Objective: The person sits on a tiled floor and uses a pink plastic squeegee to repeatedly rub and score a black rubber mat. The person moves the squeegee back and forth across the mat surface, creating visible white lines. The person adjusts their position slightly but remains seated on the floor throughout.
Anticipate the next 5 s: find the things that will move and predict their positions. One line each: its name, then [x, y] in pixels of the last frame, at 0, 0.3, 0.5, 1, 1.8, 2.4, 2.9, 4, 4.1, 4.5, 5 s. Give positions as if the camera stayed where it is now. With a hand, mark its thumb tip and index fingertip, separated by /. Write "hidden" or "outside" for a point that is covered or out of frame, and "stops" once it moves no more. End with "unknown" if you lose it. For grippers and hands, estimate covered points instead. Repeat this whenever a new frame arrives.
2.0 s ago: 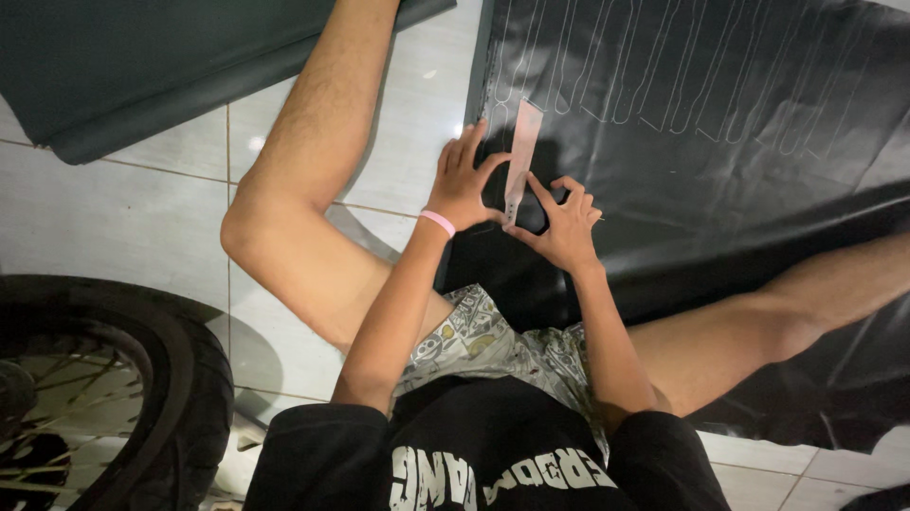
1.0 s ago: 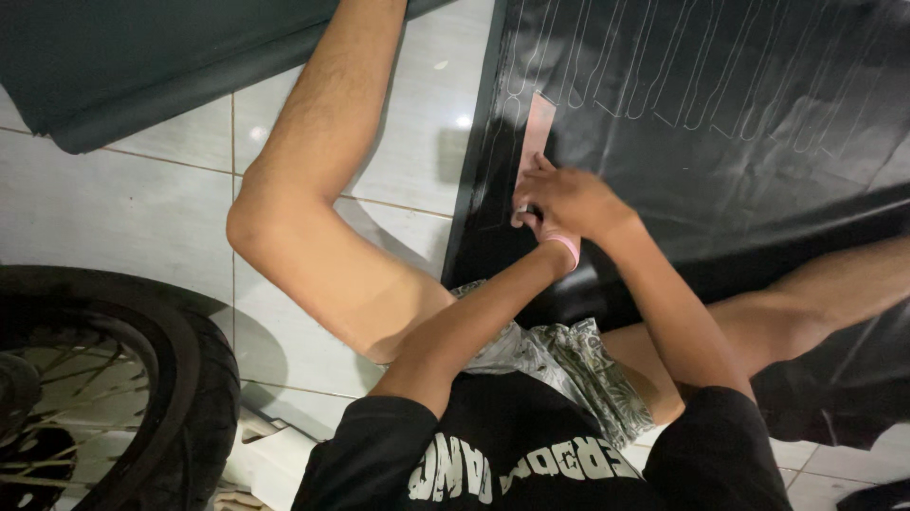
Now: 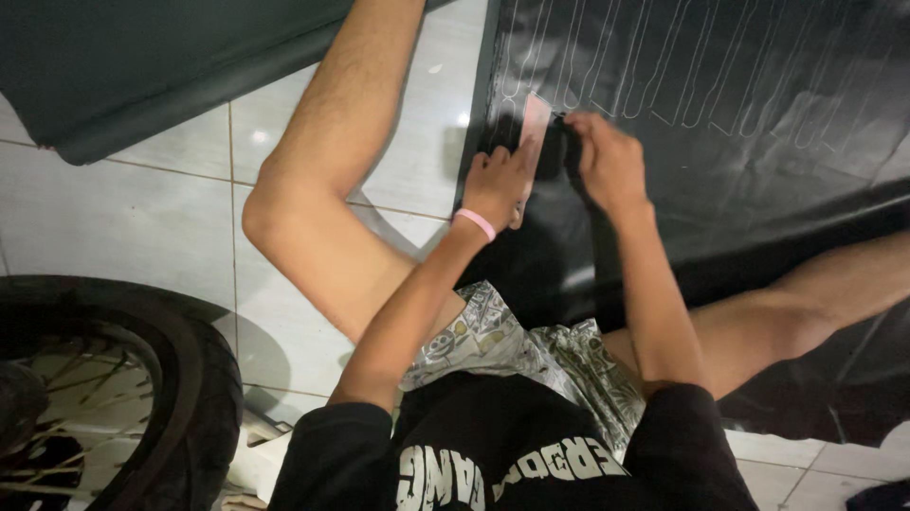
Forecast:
pink plastic strip template: [530, 156] [530, 156] [528, 156] [528, 155] [489, 154] [552, 190] [544, 177] [547, 171] [549, 170] [551, 172] [548, 164]
small dark marking pen: [566, 116] [525, 242] [521, 235] [534, 217] [614, 204] hidden hidden hidden hidden hidden [576, 110]
left hand: [510, 206]/[530, 145] [509, 211]/[520, 162] [508, 216]/[520, 158] [506, 215]/[521, 151] [483, 169]/[477, 145] [534, 206]/[550, 203] [521, 220]/[535, 158] [542, 215]/[557, 181] [557, 221]/[564, 182] [530, 216]/[556, 174] [567, 191]/[561, 167]
right hand: [583, 135]/[573, 121] [544, 250]/[530, 238] [540, 246]/[529, 240] [547, 225]/[540, 217] [638, 206]/[622, 204] [573, 232]/[587, 200] [538, 238]/[555, 187] [584, 195]/[579, 177] [555, 230]/[542, 219] [556, 217]/[540, 210] [589, 117]/[581, 111]

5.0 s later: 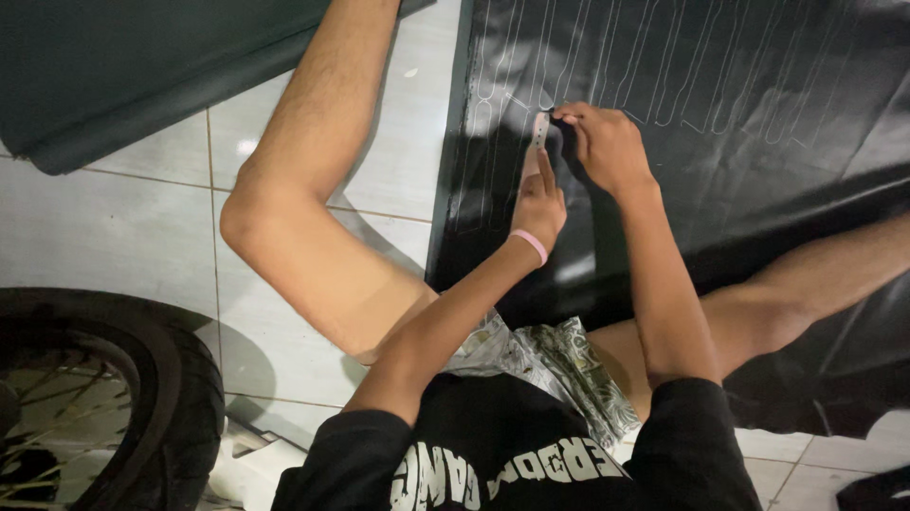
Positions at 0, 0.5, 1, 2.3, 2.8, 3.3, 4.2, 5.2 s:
pink plastic strip template: [532, 166] [530, 177] [530, 175] [527, 174] [525, 175] [547, 164] [551, 165] [556, 164]
small dark marking pen: [555, 112] [540, 238] [535, 240] [550, 137] [550, 126] [653, 212] hidden hidden
left hand: [551, 193]/[544, 169] [512, 218]/[518, 178] [513, 221]/[514, 183] [508, 219]/[534, 180] [512, 212]/[530, 180] [543, 177]/[552, 175] [534, 217]/[539, 161] [546, 218]/[568, 176]
right hand: [568, 118]/[560, 113] [555, 250]/[544, 234] [553, 264]/[535, 249] [567, 145]/[560, 141] [575, 131]/[565, 128] [678, 208]/[664, 206] [542, 237]/[560, 183] [592, 190]/[584, 175]

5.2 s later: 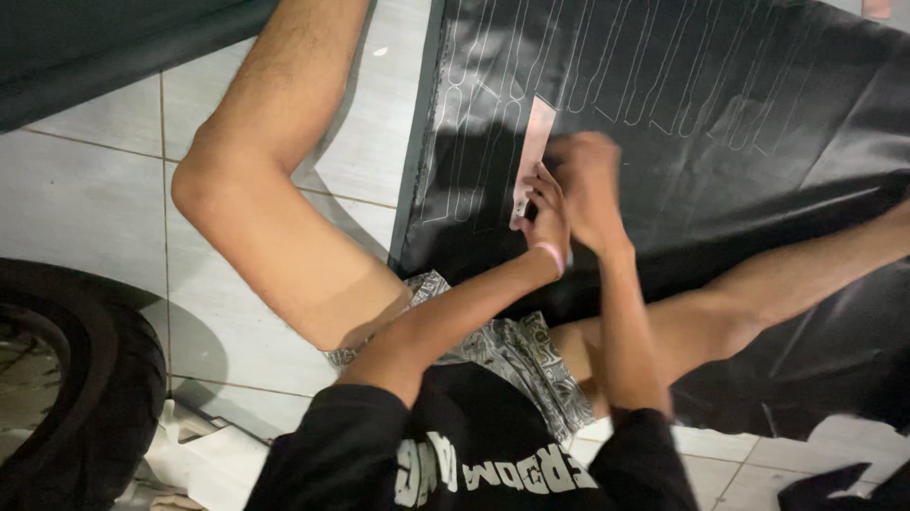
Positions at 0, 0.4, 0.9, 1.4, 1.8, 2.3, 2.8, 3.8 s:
pink plastic strip template: [532, 160] [535, 162] [534, 157] [532, 156] [528, 163] [525, 161] [525, 161] [539, 188]
small dark marking pen: hidden hidden [548, 98] [568, 118] [527, 242] [527, 225] [526, 215] hidden
left hand: [520, 214]/[543, 174] [519, 219]/[545, 175] [545, 193]/[543, 173] [539, 185]/[536, 162] [507, 223]/[525, 158] [505, 223]/[520, 159] [501, 220]/[528, 164] [522, 204]/[539, 194]
right hand: [564, 188]/[556, 172] [530, 226]/[521, 223] [563, 96]/[556, 95] [584, 126]/[576, 120] [538, 257]/[528, 243] [543, 240]/[536, 230] [543, 226]/[535, 217] [559, 239]/[576, 203]

